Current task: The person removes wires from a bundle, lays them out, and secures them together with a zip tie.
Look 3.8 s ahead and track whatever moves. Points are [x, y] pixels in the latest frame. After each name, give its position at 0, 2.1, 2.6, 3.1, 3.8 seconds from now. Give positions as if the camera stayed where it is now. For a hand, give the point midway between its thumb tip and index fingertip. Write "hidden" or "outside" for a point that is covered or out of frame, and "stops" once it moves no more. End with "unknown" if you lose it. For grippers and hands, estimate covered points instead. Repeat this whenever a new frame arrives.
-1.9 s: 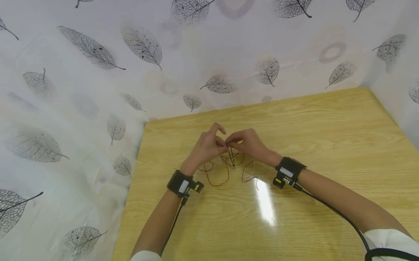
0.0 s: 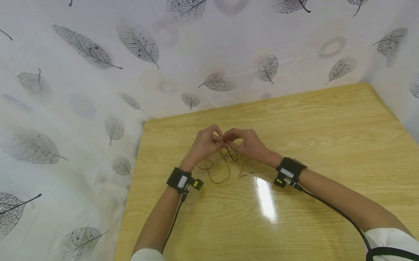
black zip tie: [230, 152] [229, 132] [230, 132] [226, 134] [229, 188]
left hand: [225, 141] [227, 151] [228, 152] [227, 152] [229, 156]
right hand: [225, 141] [233, 112] [234, 111] [233, 115] [247, 118]

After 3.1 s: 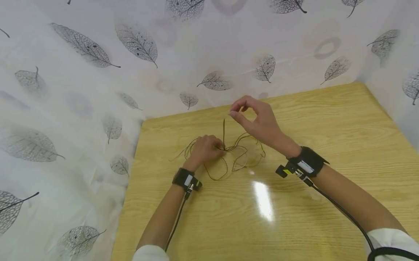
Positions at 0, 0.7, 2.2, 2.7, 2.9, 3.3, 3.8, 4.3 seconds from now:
black zip tie: [224, 133] [227, 187] [222, 191] [225, 193] [212, 191] [240, 192] [213, 189] [244, 193]
right hand: [231, 113] [245, 117] [231, 150] [220, 151] [220, 150] [228, 152] [229, 154] [236, 152]

